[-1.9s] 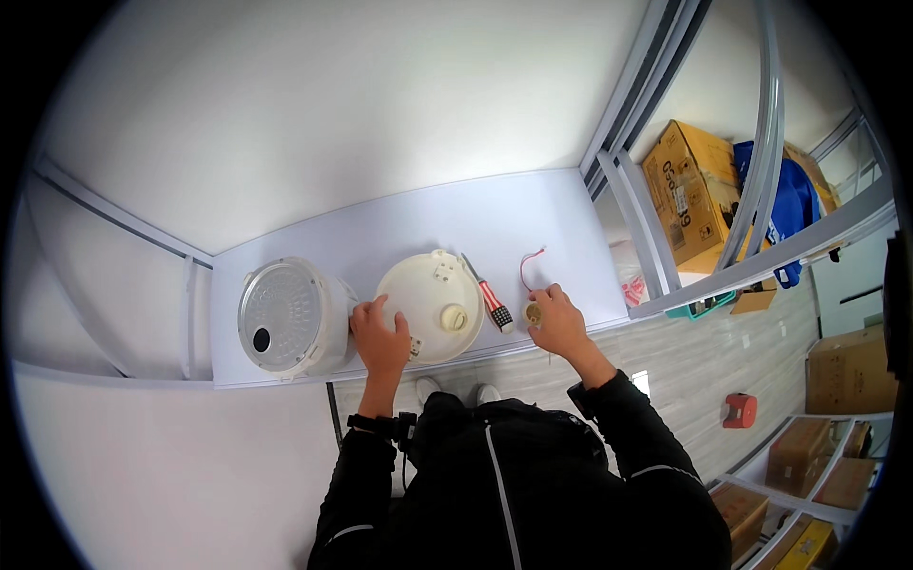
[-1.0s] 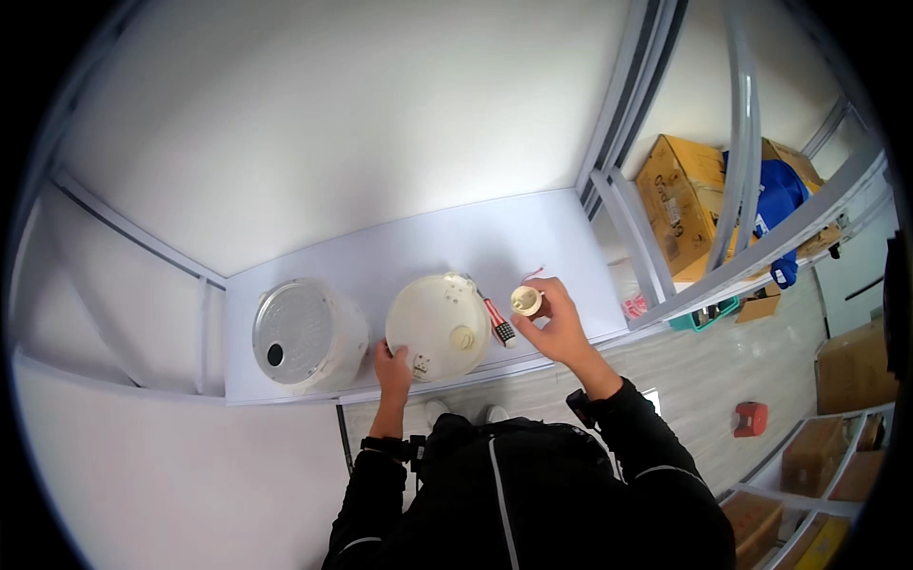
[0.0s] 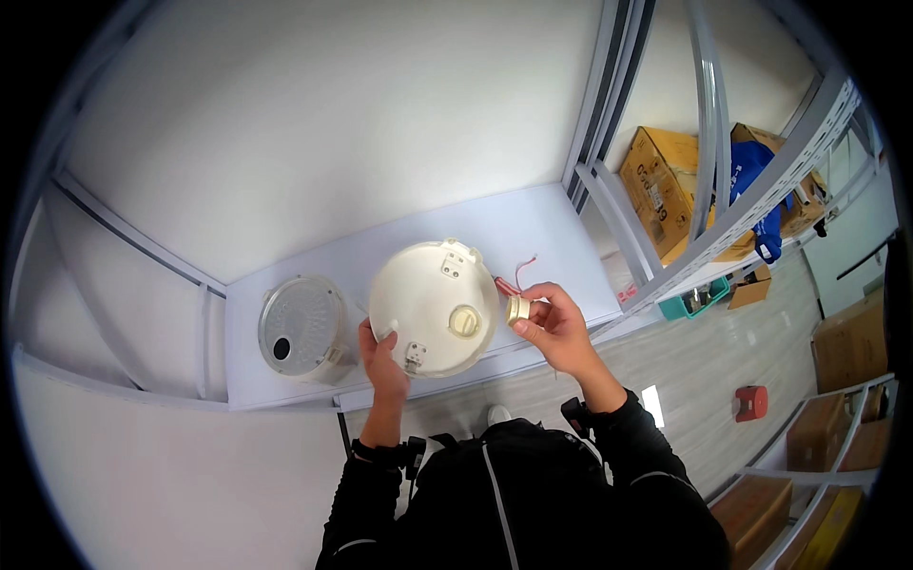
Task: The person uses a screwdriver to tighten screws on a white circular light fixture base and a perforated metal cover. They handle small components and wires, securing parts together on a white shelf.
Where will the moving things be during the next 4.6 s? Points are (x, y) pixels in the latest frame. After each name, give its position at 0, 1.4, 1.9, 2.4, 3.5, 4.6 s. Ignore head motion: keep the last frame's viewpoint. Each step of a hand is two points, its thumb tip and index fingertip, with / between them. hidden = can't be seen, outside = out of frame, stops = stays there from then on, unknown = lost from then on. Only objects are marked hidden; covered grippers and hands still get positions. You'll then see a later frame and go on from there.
white round plastic lid: (434, 309) (381, 395) (388, 401) (390, 409) (409, 405) (406, 389)
small cream round cap: (518, 309) (432, 405) (434, 407) (428, 414) (448, 436) hidden
left hand: (390, 334)/(382, 314) (348, 434)/(331, 396) (353, 447)/(332, 404) (360, 462)/(333, 421) (347, 421)/(343, 393) (395, 414)/(407, 392)
right hand: (516, 329)/(518, 295) (441, 421)/(439, 400) (438, 425)/(441, 404) (432, 429)/(439, 410) (457, 439)/(460, 388) (417, 443)/(405, 401)

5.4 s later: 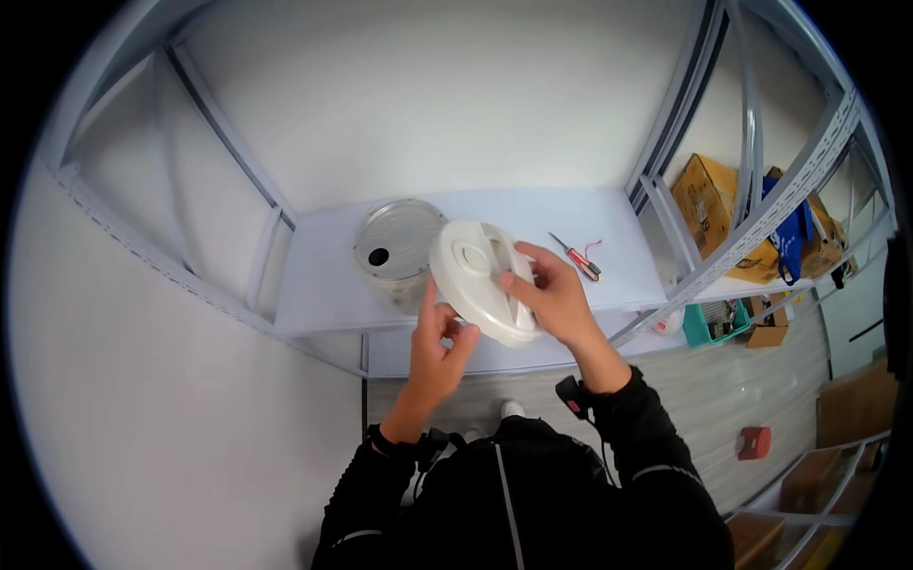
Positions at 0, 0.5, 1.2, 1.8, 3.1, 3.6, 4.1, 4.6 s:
white round plastic lid: (486, 282) (498, 225) (414, 216) (410, 239) (407, 243) (399, 227) (462, 227) (520, 245)
left hand: (471, 325)/(432, 273) (490, 292)/(465, 254) (362, 276)/(350, 265) (378, 247)/(370, 233) (385, 259)/(371, 237) (378, 247)/(350, 221) (433, 241)/(405, 199) (499, 256)/(474, 215)
right hand: (502, 279)/(514, 248) (519, 231)/(519, 194) (431, 235)/(417, 199) (425, 253)/(410, 223) (415, 245)/(405, 221) (403, 242)/(396, 210) (568, 232)/(574, 231) (563, 260)/(577, 257)

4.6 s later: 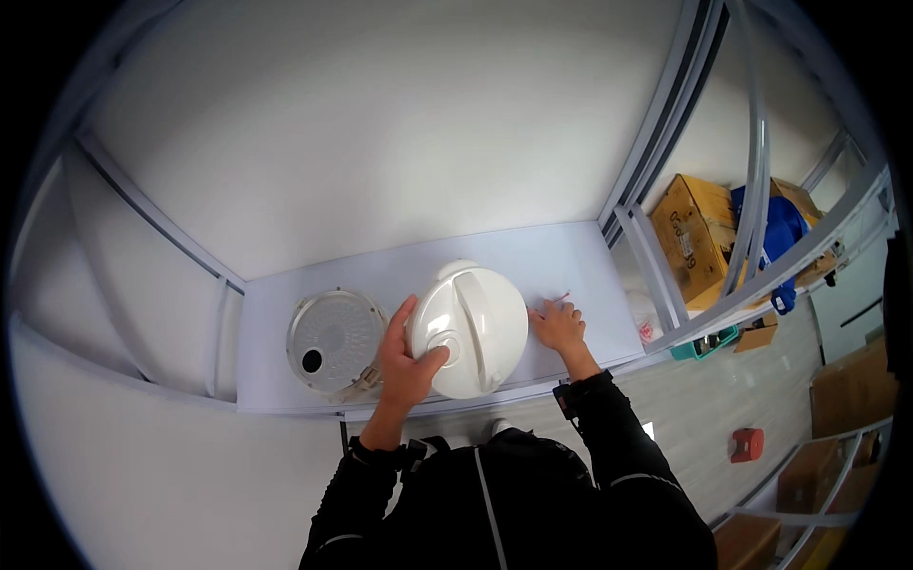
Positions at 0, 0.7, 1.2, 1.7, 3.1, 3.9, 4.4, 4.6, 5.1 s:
white round plastic lid: (468, 331) (512, 325) (418, 324) (312, 350) (256, 389) (264, 400) (281, 399) (284, 401) (277, 406)
small cream round cap: hidden hidden hidden hidden (268, 379) (288, 390) (302, 393) (304, 395) (300, 402)
short red wire: (561, 298) (566, 269) (505, 295) (362, 331) (261, 380) (280, 372) (287, 374) (290, 382) (290, 382)
left hand: (442, 349)/(412, 298) (495, 346)/(467, 296) (384, 363)/(332, 328) (280, 390)/(285, 355) (240, 366)/(267, 349) (270, 351)/(291, 355) (284, 357)/(309, 362) (284, 362)/(310, 365) (284, 366)/(310, 375)
right hand: (529, 314)/(546, 305) (555, 290)/(560, 278) (504, 296)/(495, 291) (393, 349)/(380, 322) (296, 383)/(277, 374) (305, 351)/(291, 357) (308, 362)/(301, 363) (309, 369)/(304, 370) (305, 372)/(303, 372)

